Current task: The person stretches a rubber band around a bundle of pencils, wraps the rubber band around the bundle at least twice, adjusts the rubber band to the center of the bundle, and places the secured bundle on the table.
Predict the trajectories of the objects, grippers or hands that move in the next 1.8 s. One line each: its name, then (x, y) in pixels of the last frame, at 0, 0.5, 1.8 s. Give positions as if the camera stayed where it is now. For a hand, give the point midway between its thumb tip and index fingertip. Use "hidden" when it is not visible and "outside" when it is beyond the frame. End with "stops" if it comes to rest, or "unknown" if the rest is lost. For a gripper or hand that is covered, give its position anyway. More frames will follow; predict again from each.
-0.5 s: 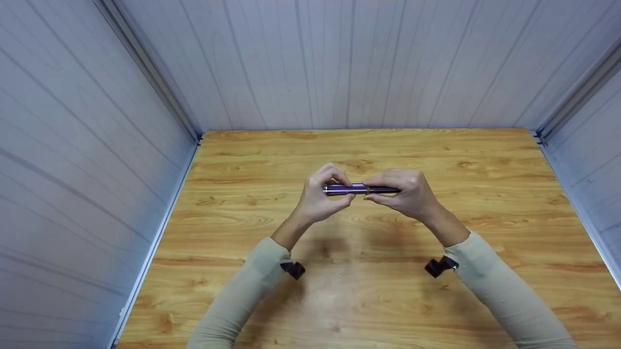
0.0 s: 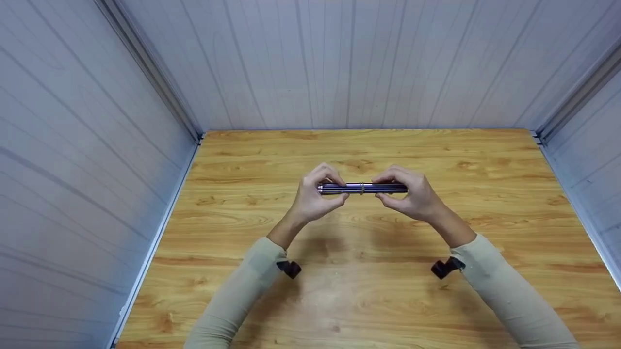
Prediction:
rubber-banded bundle of purple and black pencils: hidden (361, 182) (356, 199)

